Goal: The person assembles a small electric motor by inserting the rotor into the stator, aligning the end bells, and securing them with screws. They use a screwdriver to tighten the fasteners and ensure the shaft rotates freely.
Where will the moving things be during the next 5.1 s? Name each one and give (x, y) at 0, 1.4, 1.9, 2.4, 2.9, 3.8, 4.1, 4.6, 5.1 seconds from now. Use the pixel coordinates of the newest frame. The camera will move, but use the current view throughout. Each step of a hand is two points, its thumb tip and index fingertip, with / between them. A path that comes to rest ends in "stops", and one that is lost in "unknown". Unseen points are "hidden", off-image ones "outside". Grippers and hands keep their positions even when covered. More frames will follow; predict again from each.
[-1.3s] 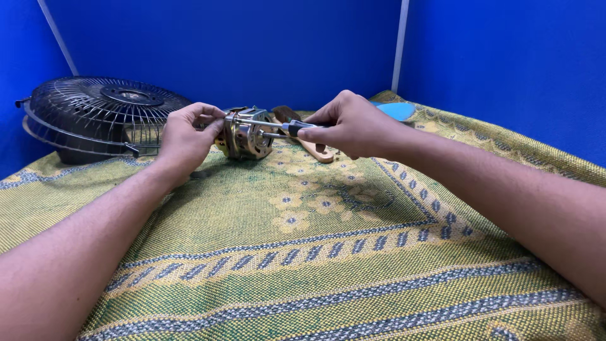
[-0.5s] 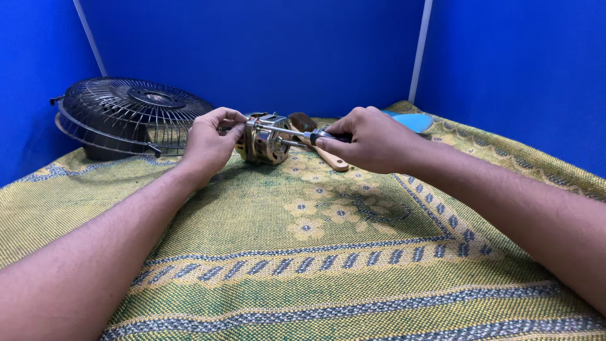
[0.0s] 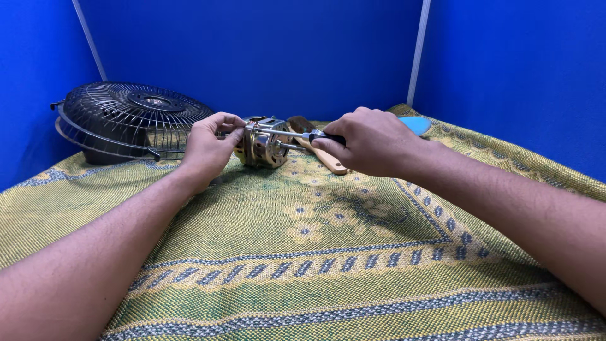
black-handled screwdriver: (314, 136) (352, 131) (384, 143) (380, 157) (369, 156) stops
long metal screw: hidden (375, 165) (375, 165) (375, 165) (375, 165) (318, 152) (316, 147) (321, 147) (314, 149)
left hand: (241, 132)/(245, 128) (210, 142)/(219, 135) (223, 153)/(229, 147) (231, 151)/(229, 134) (231, 144)/(232, 128) (312, 154)/(311, 149) (311, 138)/(307, 159) (315, 148)/(312, 147) (309, 141)/(309, 156)
right hand: (317, 146)/(330, 150) (351, 137)/(371, 157) (384, 160)/(398, 162) (381, 153)/(372, 145) (380, 165)/(379, 164) (327, 149)/(323, 156) (328, 141)/(324, 145) (328, 146)/(324, 146) (328, 150)/(324, 147)

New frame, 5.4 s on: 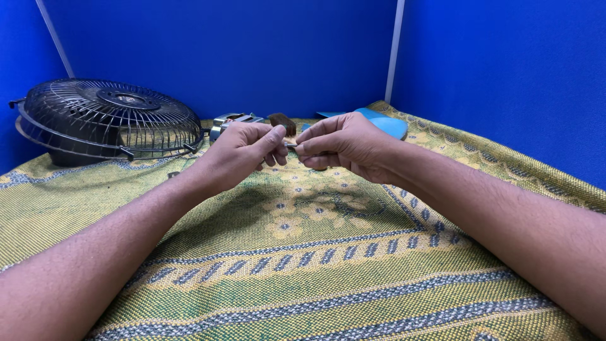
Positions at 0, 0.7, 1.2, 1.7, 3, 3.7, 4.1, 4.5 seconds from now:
small metal electric motor: (229, 125) (229, 125) (229, 125) (229, 125) (245, 145) (237, 146) stops
long metal screw: (292, 146) (293, 151) (292, 152) (291, 151) (282, 136) (249, 137) (246, 131) (240, 132)
small metal nut: (285, 145) (289, 151) (287, 151) (283, 150) (272, 195) stops
left hand: (284, 136)/(284, 153) (289, 144)/(289, 159) (286, 145)/(288, 162) (281, 144)/(280, 169) (260, 146)/(215, 139) (226, 162)/(215, 122) (236, 158)/(220, 126) (237, 158)/(219, 127)
right hand: (303, 147)/(301, 144) (303, 152)/(301, 149) (303, 152)/(301, 150) (304, 154)/(302, 151) (292, 140)/(290, 134) (257, 136)/(255, 128) (254, 130)/(256, 127) (245, 133)/(245, 128)

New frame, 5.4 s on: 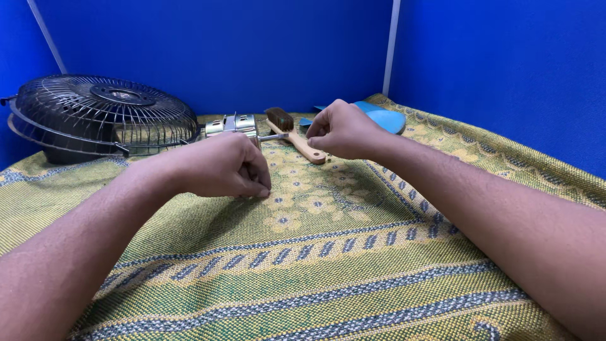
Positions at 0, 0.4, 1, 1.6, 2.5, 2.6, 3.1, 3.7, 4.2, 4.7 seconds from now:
small metal electric motor: (232, 128) (232, 128) (230, 145) stops
black-handled screwdriver: (361, 145) (361, 145) (361, 145) (361, 145) (359, 145) (358, 146) (283, 130) (283, 131) (279, 132) (274, 134)
small metal nut: (267, 194) (204, 136) (218, 136) (226, 134) hidden hidden hidden hidden hidden hidden
left hand: (270, 195)/(268, 189) (201, 139)/(198, 134) (214, 140)/(208, 138) (228, 139)/(210, 139) (203, 144)/(197, 140) (202, 148)/(196, 143) (200, 146)/(198, 140) stops
right hand: (310, 142)/(311, 139) (308, 141)/(305, 128) (248, 162)/(232, 135) (250, 163)/(236, 137) (372, 163)/(377, 144) (370, 154)/(383, 147) (309, 143)/(299, 126) (312, 144)/(302, 123) (301, 146)/(296, 133) (296, 149)/(287, 124)

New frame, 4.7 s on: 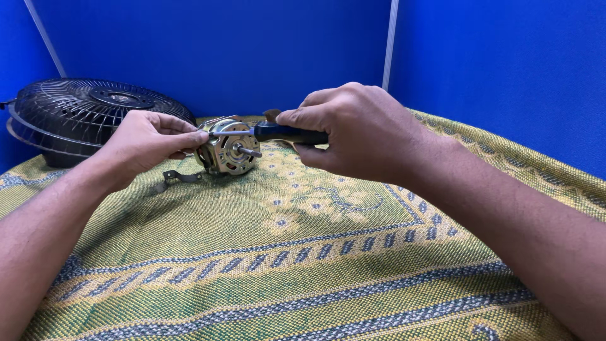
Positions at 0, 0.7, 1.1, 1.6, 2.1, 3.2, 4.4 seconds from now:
black-handled screwdriver: (274, 132) (285, 138) (279, 136) (281, 127) (280, 125) (305, 122) (302, 127)
left hand: (201, 141)/(197, 141) (192, 140)/(194, 140) (189, 142)/(194, 135) (187, 140)/(193, 135) (188, 141)/(193, 134) (222, 157)/(206, 130) (223, 150)/(204, 126)
right hand: (296, 148)/(287, 123) (308, 152)/(314, 149) (301, 148)/(306, 129) (319, 142)/(322, 120) (316, 142)/(323, 119) (335, 115)/(338, 121) (336, 131)/(346, 131)

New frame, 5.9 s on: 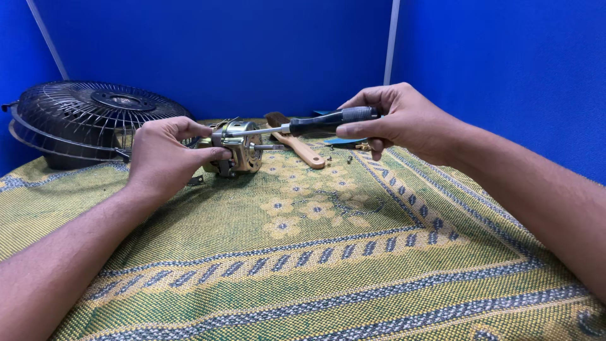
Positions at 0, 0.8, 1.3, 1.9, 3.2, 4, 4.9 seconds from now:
small metal electric motor: (233, 148) (234, 146) (232, 145) (235, 145) (225, 138) stops
black-handled screwdriver: (302, 126) (303, 127) (300, 136) (282, 182) (283, 127) (277, 128) (281, 133)
left hand: (221, 153)/(208, 137) (224, 154)/(207, 141) (220, 151)/(202, 139) (248, 163)/(218, 119) (232, 146)/(199, 120) (232, 144)/(194, 123) (234, 148)/(200, 125)
right hand: (344, 130)/(341, 125) (337, 137)/(340, 117) (333, 133)/(336, 150) (300, 198)/(311, 189) (309, 138)/(297, 116) (301, 139)/(289, 119) (299, 148)/(286, 126)

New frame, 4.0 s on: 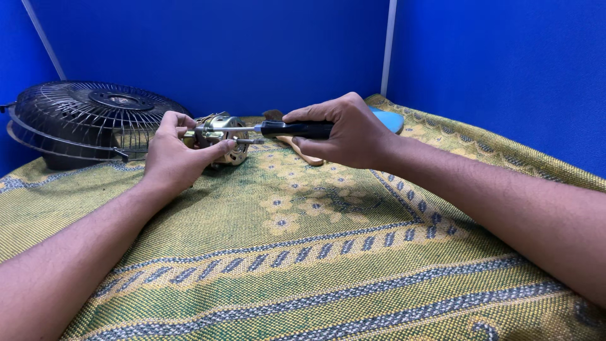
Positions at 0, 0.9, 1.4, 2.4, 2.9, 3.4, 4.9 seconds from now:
small metal electric motor: (221, 139) (223, 141) (222, 141) (222, 138) (225, 140) (233, 151) (233, 151)
black-handled screwdriver: (275, 129) (279, 134) (276, 135) (295, 108) hidden hidden (375, 161)
left hand: (229, 146)/(191, 125) (232, 149)/(197, 127) (231, 150)/(195, 125) (231, 149)/(191, 124) (232, 150)/(193, 123) (244, 116)/(200, 104) (239, 113)/(212, 88)
right hand: (299, 140)/(287, 119) (296, 149)/(284, 126) (285, 148)/(286, 134) (305, 118)/(318, 126) unknown

